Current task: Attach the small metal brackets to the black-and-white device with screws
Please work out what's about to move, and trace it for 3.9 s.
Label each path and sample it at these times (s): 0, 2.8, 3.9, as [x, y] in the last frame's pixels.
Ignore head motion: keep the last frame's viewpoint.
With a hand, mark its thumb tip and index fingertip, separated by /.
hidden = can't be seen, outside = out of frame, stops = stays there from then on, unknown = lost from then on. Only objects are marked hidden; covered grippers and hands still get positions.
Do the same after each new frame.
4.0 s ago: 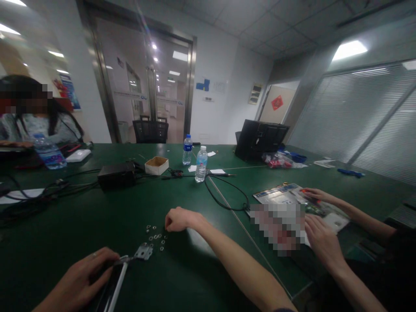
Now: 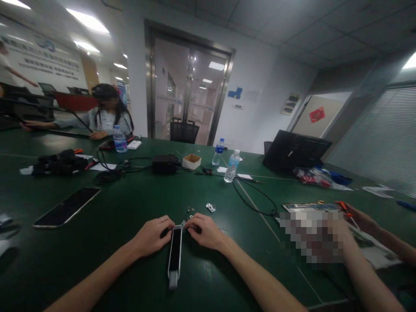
black-and-white elongated device: [176, 253] [167, 246] [178, 255]
left hand: [172, 231]/[175, 232] [164, 227]/[169, 229] [172, 232]/[177, 232]
right hand: [191, 229]/[185, 228] [184, 227]/[181, 222] [207, 220]/[204, 221]

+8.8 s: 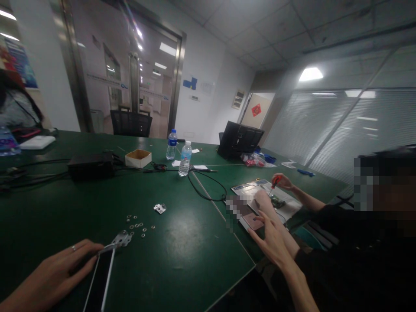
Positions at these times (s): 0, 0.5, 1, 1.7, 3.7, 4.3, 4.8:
smartphone with pink screen: [244, 213] [244, 214] [240, 207] [239, 204] hidden [244, 213] [244, 213]
right hand: [251, 228]/[258, 211] [250, 227]/[254, 213] [241, 215]/[251, 201] [244, 219]/[247, 197] unknown

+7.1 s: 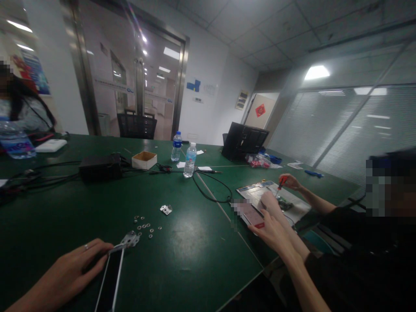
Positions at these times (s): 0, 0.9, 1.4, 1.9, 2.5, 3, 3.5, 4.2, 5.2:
black-and-white elongated device: [110, 279] [110, 280] [111, 279] [111, 279] [111, 282] [115, 287] [120, 282] stops

